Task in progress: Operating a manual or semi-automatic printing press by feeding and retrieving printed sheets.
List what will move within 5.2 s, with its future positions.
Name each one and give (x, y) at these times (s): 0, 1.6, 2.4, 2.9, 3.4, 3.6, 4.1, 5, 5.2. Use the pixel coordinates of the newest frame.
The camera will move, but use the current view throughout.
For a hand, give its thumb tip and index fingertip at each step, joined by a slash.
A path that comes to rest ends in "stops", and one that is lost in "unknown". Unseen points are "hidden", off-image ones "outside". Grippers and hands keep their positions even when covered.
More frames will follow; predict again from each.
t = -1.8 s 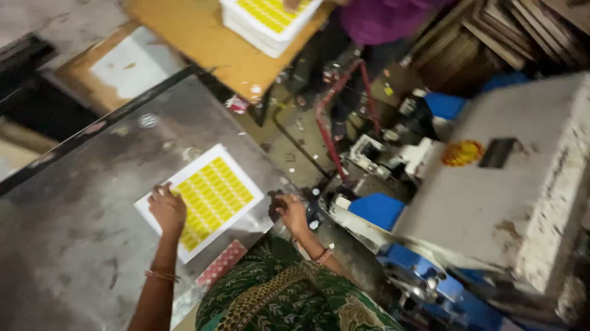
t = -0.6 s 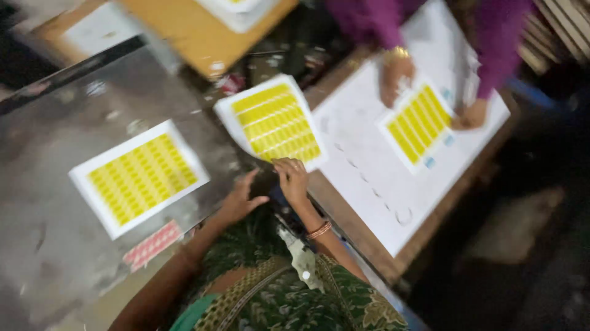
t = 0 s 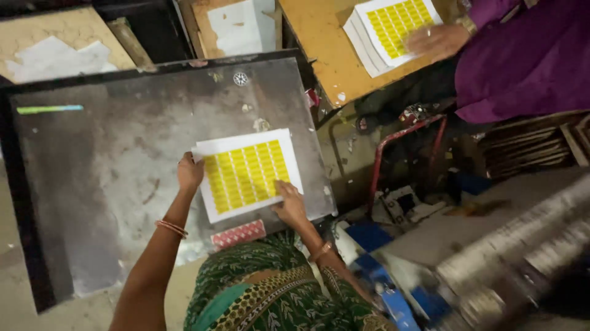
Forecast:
stack of yellow label sheets: (247, 173) (247, 173) (247, 173) (258, 168) (244, 161) (244, 161) (244, 161) (244, 161) (251, 168)
yellow label sheet: hidden (553, 234) (265, 168) (262, 167) hidden hidden hidden hidden hidden
yellow label sheet: hidden hidden (549, 252) hidden hidden hidden (492, 197) (245, 171) (252, 170)
left hand: (202, 159)/(195, 156) (319, 204)/(320, 194) (222, 150)/(219, 147) (211, 145)/(213, 136) (293, 183)/(296, 168) (302, 186)/(301, 172) (328, 203)/(333, 194) (204, 151)/(194, 140) (206, 146)/(205, 135)
right hand: (274, 208)/(279, 180) (466, 223)/(496, 226) (278, 189)/(284, 171) (301, 194)/(310, 173) (362, 229)/(363, 224) (519, 318)/(505, 307) (442, 213)/(474, 212) (275, 194)/(281, 170) (288, 194)/(298, 171)

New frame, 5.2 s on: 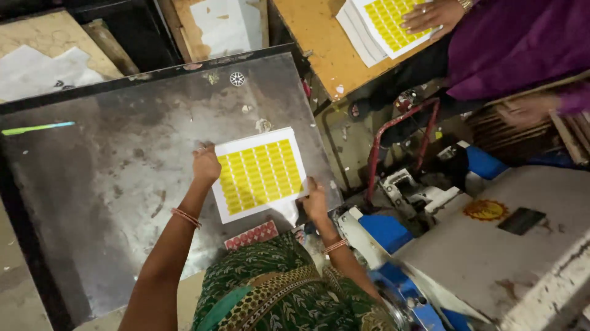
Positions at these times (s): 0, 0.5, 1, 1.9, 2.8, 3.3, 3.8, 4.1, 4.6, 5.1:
stack of yellow label sheets: (260, 175) (239, 168) (239, 168) (239, 168) (246, 177) (232, 176) (232, 176) (232, 176) (232, 176) (239, 179)
yellow label sheet: hidden hidden hidden (322, 176) (246, 177) hidden hidden hidden hidden hidden
yellow label sheet: hidden hidden hidden (531, 221) hidden hidden (503, 221) (374, 167) (236, 183) (238, 179)
left hand: (210, 155)/(209, 144) (267, 173)/(266, 159) (317, 196)/(315, 192) (276, 166)/(272, 166) (209, 153)/(205, 146) (313, 200)/(315, 197) (311, 211)/(311, 207) (342, 221)/(337, 201) (200, 161)/(195, 165) (189, 157)/(189, 147)
right hand: (299, 198)/(308, 175) (329, 215)/(333, 205) outside (297, 199)/(300, 182) (296, 206)/(302, 189) (524, 304)/(505, 299) (442, 218)/(473, 220) (362, 214)/(363, 198) (267, 203)/(271, 182) (285, 204)/(291, 181)

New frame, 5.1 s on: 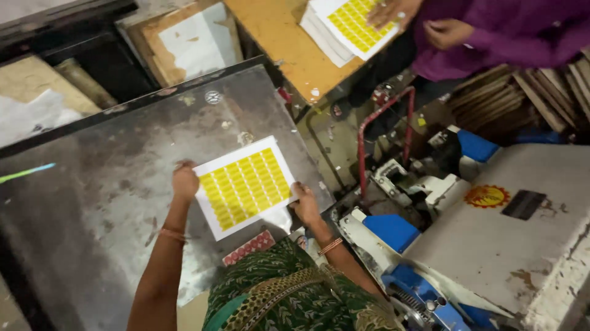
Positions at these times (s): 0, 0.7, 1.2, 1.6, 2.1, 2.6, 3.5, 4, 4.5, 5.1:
stack of yellow label sheets: (244, 188) (245, 183) (245, 183) (245, 183) (245, 183) (247, 191) (231, 188) (231, 188) (231, 188) (219, 194)
yellow label sheet: hidden hidden (483, 169) (360, 161) (246, 193) (248, 191) hidden hidden hidden hidden
yellow label sheet: hidden hidden hidden (516, 178) hidden hidden (506, 203) (330, 163) (227, 194) (216, 194)
left hand: (192, 173)/(191, 163) (289, 185)/(289, 171) (315, 205)/(319, 191) (333, 207)/(325, 186) (199, 183)/(186, 178) (193, 172)/(190, 163) (294, 204)/(296, 193) (325, 206)/(315, 186) (181, 182)/(168, 176) (184, 179)/(173, 168)
right hand: (292, 205)/(295, 183) (522, 280)/(511, 276) (430, 193)/(460, 185) (334, 191)/(333, 183) (278, 214)/(278, 191) (296, 209)/(301, 186) (479, 211)/(493, 207) (323, 194)/(320, 183) (253, 249)/(238, 239) (293, 285)/(277, 284)

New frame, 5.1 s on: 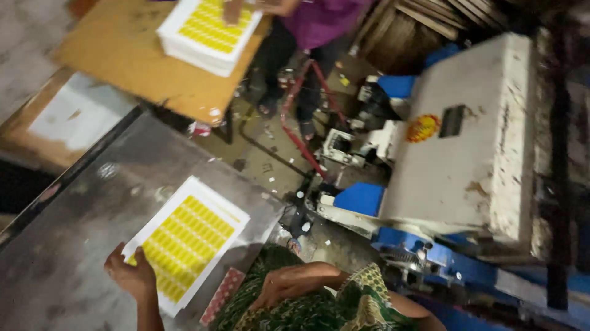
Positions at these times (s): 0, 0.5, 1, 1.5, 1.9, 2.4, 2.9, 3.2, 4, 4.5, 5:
stack of yellow label sheets: (186, 246) (184, 240) (184, 240) (184, 240) (184, 240) (199, 239) (188, 240) (195, 239) (195, 253) (202, 243) (201, 244)
yellow label sheet: hidden hidden (403, 104) (246, 197) (175, 252) (190, 244) hidden hidden hidden hidden hidden
left hand: (140, 250)/(123, 246) (228, 206)/(222, 199) (269, 216)/(267, 208) (207, 225)/(210, 228) (136, 256)/(115, 253) (142, 246)/(136, 240) (168, 266)/(146, 277) (161, 272)/(166, 279) (166, 284)/(163, 273) (172, 270)/(156, 276) (165, 266)/(157, 272)
right hand: (275, 300)/(259, 308) (501, 189)/(496, 190) (362, 163)/(383, 137) (240, 246)/(222, 237) (233, 245)/(222, 216) (248, 232)/(245, 210) (242, 230)/(242, 207) (237, 221)/(240, 213) (223, 227)/(220, 210) (226, 215)/(228, 208) (224, 217)/(228, 211)

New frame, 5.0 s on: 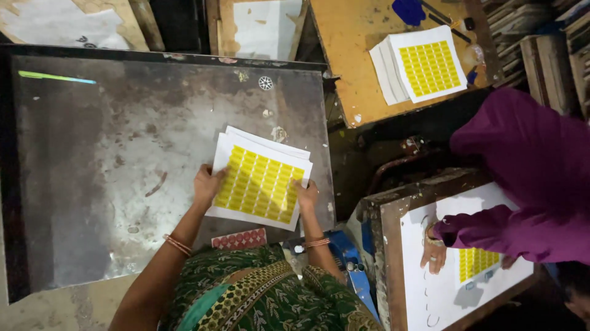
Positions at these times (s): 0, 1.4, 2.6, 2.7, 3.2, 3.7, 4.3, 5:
stack of yellow label sheets: (261, 181) (271, 160) (278, 160) (280, 157) (270, 172) (268, 168) (267, 174) (265, 174)
left hand: (226, 171)/(214, 168) (236, 160)/(234, 152) (235, 164)/(233, 159) (240, 166)/(238, 161) (235, 176)/(236, 171) (233, 180)/(231, 175) (227, 138)/(226, 129) (223, 142)/(230, 136)
right hand: (295, 181)/(299, 180) (303, 176)/(306, 169) (313, 180)/(308, 174) (304, 178)/(305, 174) (298, 190)/(300, 186) (299, 185)/(302, 180) (298, 213)/(314, 185) (305, 206)/(314, 190)

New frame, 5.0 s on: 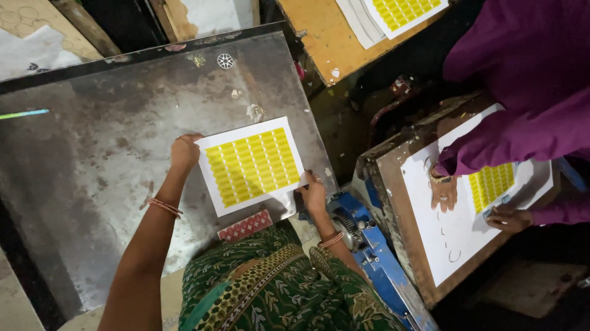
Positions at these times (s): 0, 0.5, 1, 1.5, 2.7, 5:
left hand: (198, 145)/(204, 137) (206, 154)/(205, 137) (216, 165)/(212, 146) (215, 166)/(214, 146) (197, 149)/(197, 142) (249, 258)/(247, 260)
right hand: (298, 189)/(303, 172) (295, 188)/(301, 165) (230, 174)/(236, 147) (277, 160)/(292, 140) (300, 187)/(307, 169) (304, 235)/(304, 229)

